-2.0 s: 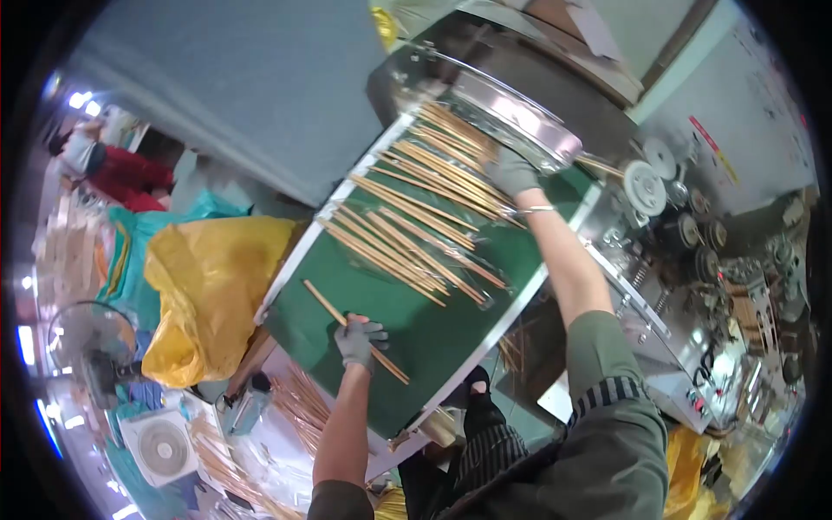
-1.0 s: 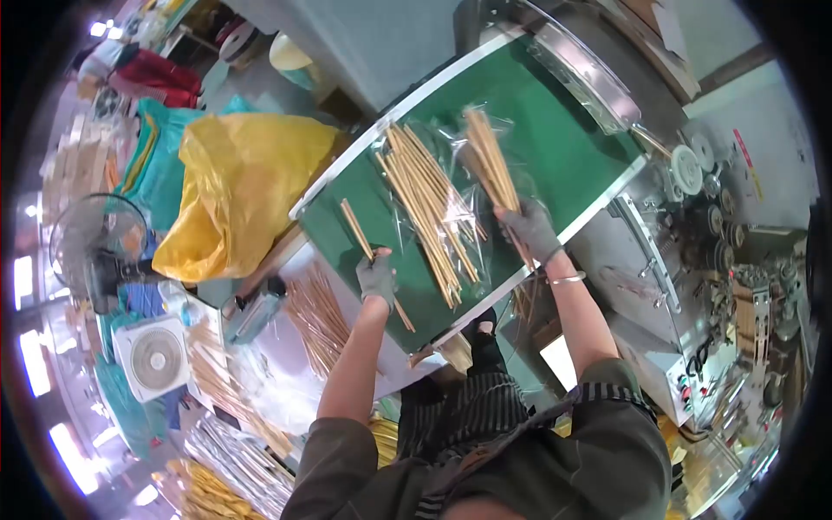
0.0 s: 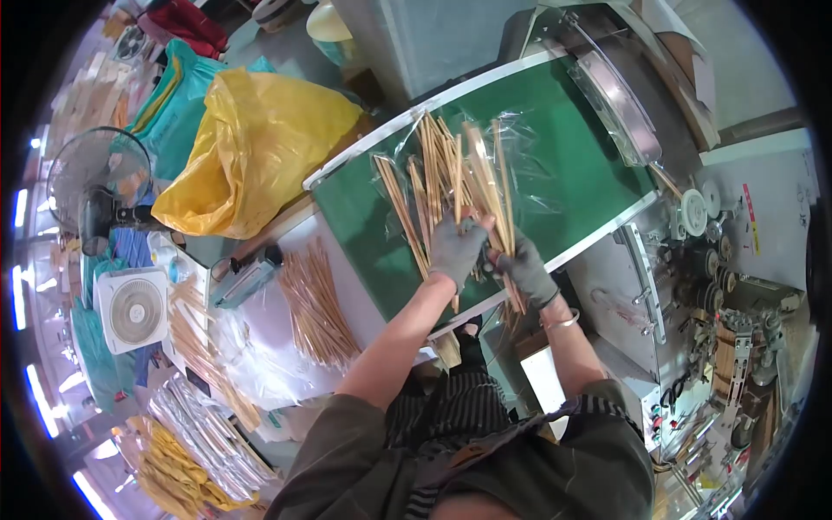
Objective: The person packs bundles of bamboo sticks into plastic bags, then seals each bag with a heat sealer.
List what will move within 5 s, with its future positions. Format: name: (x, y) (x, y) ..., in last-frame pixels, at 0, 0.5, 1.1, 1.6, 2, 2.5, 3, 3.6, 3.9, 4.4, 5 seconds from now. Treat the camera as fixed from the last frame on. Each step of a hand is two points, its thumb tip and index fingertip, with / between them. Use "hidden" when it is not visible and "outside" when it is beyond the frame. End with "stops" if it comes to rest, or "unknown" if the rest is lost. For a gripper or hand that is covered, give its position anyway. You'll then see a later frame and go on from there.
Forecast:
large bundle of bamboo sticks: (462, 201) (448, 210) (444, 211) (441, 207) (432, 188) (437, 216) (437, 216) (437, 216) (437, 216) (438, 217) (421, 214)
bunch of plastic-wrapped bamboo sticks: (316, 302) (316, 302) (316, 302) (316, 302) (316, 302) (306, 307) (338, 316) (195, 362) (197, 336) stops
left hand: (479, 218)/(471, 217) (461, 223)/(461, 212) (440, 220)/(445, 219) (393, 223)/(394, 226) (433, 205)/(409, 211) (293, 297)/(281, 295) (322, 322)/(330, 320) (183, 358)/(188, 356) (182, 365)/(181, 365) (319, 304)/(316, 295) (445, 231)/(442, 228)
right hand: (492, 253)/(488, 232) (472, 257)/(470, 238) (460, 241)/(459, 235) (477, 211)/(500, 205) (448, 228)/(459, 210) (340, 334)/(336, 309) (312, 330)/(318, 322) (176, 363)/(184, 358) (207, 336)/(208, 330) (466, 233)/(494, 233) (432, 260)/(439, 249)

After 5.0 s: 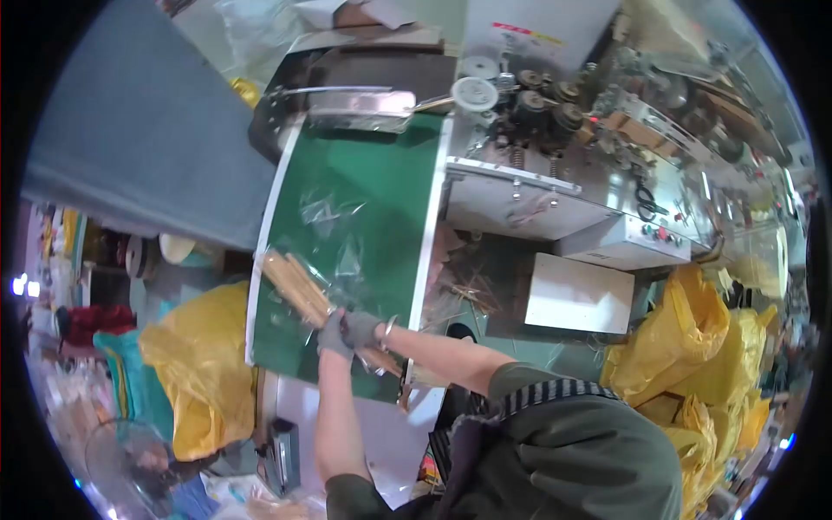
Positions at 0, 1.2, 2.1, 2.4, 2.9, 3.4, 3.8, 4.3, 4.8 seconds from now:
large bundle of bamboo sticks: (325, 312) (328, 324) (305, 332) (318, 330) (296, 361) (355, 275) (355, 312) (323, 374) (325, 383)
clear plastic wrapping: hidden (288, 326) (269, 338) (249, 361) (180, 437) (294, 500) (370, 493) hidden hidden
left hand: (340, 309)/(342, 308) (339, 337)/(306, 321) (260, 345)/(255, 339) (250, 354)/(236, 341) (146, 456)/(147, 440) (259, 487)/(259, 486) (340, 474)/(346, 477) (168, 479)/(159, 480) (254, 444)/(257, 448)
right hand: (344, 335)/(344, 324) (336, 353)/(317, 325) (310, 361)/(287, 318) (307, 364)/(283, 323) (302, 371)/(278, 354) (337, 292)/(330, 282) (339, 333)/(343, 322) (292, 388)/(292, 383) (289, 384)/(282, 378)

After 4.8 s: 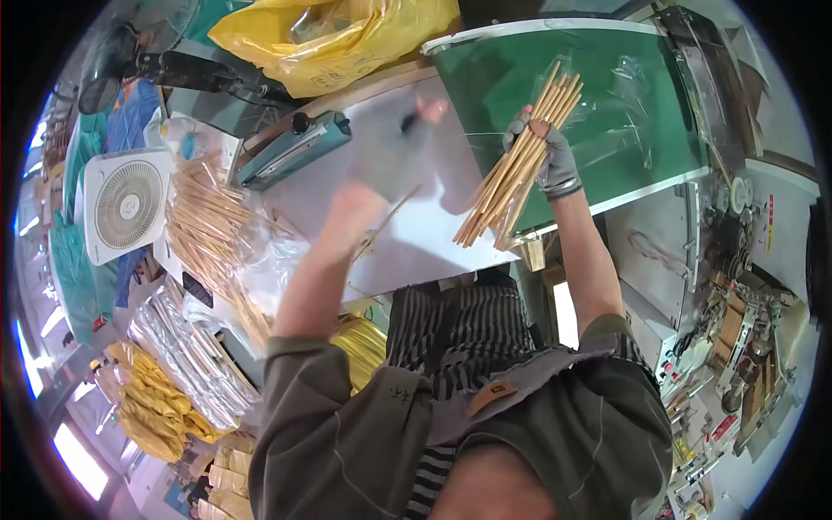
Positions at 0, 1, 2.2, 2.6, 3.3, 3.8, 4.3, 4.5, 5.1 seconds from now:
large bundle of bamboo sticks: (523, 159) (558, 169) (596, 185) (587, 181) (624, 210) (622, 191) (594, 198) (588, 208) (604, 213)
left hand: (437, 110)/(418, 118) (555, 199)/(539, 185) (615, 188)/(592, 165) (591, 149)/(583, 148) (437, 297)/(425, 293) (590, 174)/(578, 140) (598, 123)/(597, 121) (595, 114)/(602, 130) (565, 198)/(564, 203)
right hand: (535, 125)/(527, 110) (551, 149)/(548, 148) (576, 197)/(586, 183) (574, 201)/(585, 179) (625, 199)/(618, 186) (615, 204)/(603, 184) (591, 240)/(566, 203) (589, 250)/(562, 205) (609, 218)/(585, 182)

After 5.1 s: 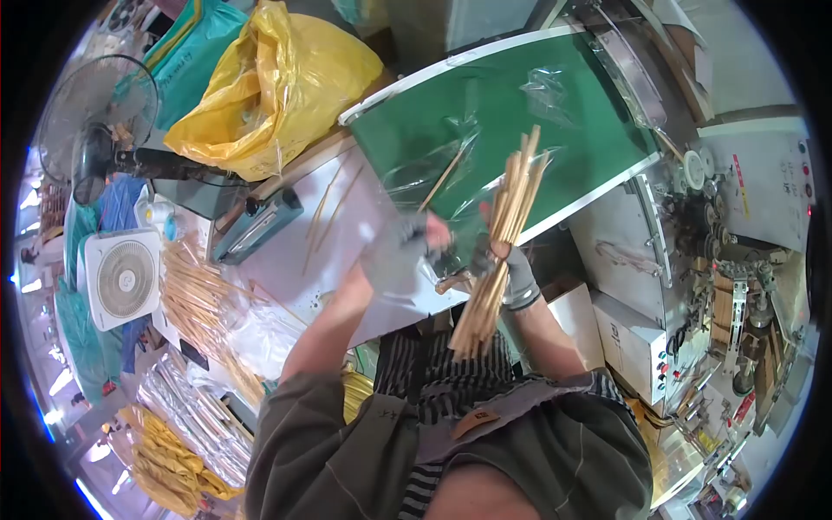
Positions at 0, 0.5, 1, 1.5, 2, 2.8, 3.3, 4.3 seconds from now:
large bundle of bamboo sticks: (502, 240) (489, 289) (568, 301) (518, 245) (489, 247) (509, 247) (505, 269) (486, 292)
single bamboo stick: (353, 274) (353, 274) (353, 274) (353, 274) (340, 240) (345, 206) (409, 201) hidden
pair of bamboo sticks: (326, 211) (326, 211) (326, 211) (326, 211) (326, 211) (343, 200) (411, 197) hidden
single bamboo stick: (439, 182) (439, 182) (439, 182) (439, 182) (439, 182) (439, 182) (425, 198) hidden
left hand: (442, 239)/(444, 244) (439, 373)/(434, 371) (404, 388)/(400, 384) (344, 274)/(336, 267) (338, 270)/(329, 261) (353, 242)/(347, 237) (410, 263)/(406, 272) (498, 300)/(507, 282)
right hand: (503, 245)/(481, 215) (476, 313)/(474, 296) (561, 285)/(561, 283) (502, 251)/(502, 238) (471, 258)/(476, 246) (488, 259)/(491, 249) (487, 272)/(486, 264) (546, 178)/(542, 136)

